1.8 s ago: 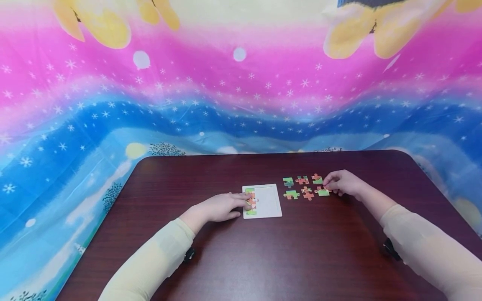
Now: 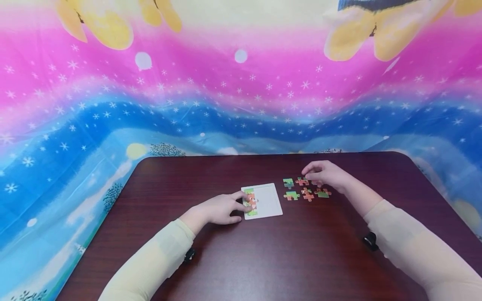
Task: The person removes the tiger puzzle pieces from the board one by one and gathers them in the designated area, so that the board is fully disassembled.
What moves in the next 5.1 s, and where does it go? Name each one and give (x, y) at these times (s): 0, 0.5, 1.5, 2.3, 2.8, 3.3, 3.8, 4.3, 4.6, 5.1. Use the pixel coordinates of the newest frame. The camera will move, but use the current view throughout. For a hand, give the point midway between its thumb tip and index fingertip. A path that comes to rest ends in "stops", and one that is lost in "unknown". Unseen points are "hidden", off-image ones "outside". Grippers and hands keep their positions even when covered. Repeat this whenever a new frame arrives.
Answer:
right hand: (308, 176) (287, 177) (262, 186) (259, 193) stops

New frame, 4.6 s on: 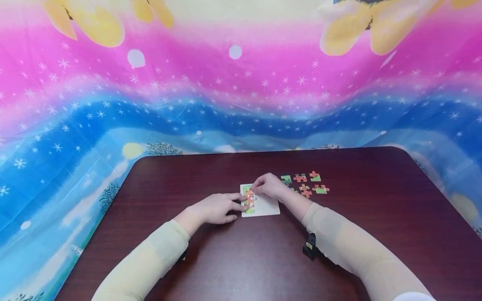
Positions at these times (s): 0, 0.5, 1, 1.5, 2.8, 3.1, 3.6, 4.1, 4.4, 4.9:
green and orange corner puzzle piece: (248, 190) (248, 190) (247, 188) (245, 180) (272, 184) (281, 190) (290, 201) (292, 204) stops
right hand: (255, 192) (253, 191) (253, 190) (251, 181) (280, 186) (289, 193) (297, 203) (299, 207) stops

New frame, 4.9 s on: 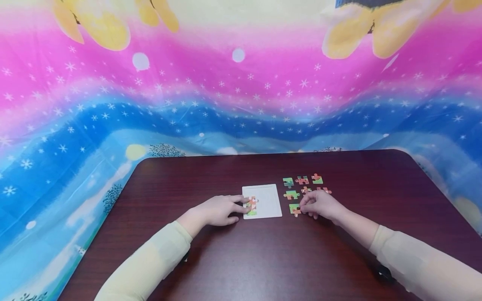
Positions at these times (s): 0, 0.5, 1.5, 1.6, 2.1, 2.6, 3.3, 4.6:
right hand: (303, 211) (303, 211) (291, 194) (290, 193) (278, 189) (265, 191) (257, 199) (256, 201)

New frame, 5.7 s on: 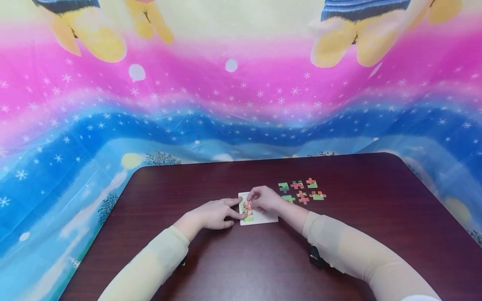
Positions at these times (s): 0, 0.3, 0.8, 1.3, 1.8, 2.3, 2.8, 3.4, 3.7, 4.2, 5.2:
orange tiger puzzle piece: (247, 206) (248, 205) (247, 202) (247, 194) (258, 191) (279, 193) (298, 198) (308, 211) stops
right hand: (251, 205) (251, 204) (252, 198) (252, 189) (263, 188) (283, 189) (303, 195) (313, 208) (312, 209) (312, 208) (309, 199)

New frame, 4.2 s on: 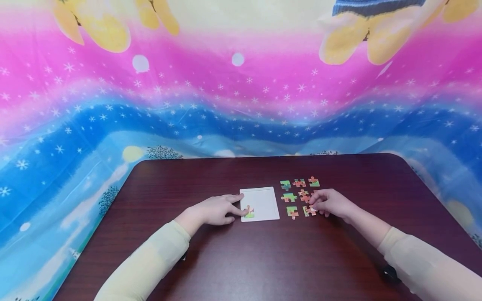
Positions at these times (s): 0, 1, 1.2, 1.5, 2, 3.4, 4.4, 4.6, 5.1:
right hand: (314, 207) (311, 197) (305, 195) (298, 188) (282, 185) (255, 201) (253, 210) stops

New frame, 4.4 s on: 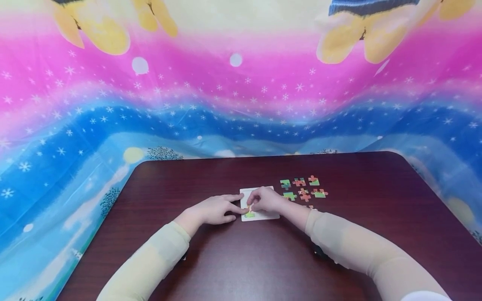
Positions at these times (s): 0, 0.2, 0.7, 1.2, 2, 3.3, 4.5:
light green corner puzzle piece: (250, 213) (250, 214) (251, 214) (249, 213) (251, 209) (277, 195) (327, 205)
right hand: (253, 209) (254, 210) (253, 210) (253, 210) (253, 203) (279, 187) (331, 199)

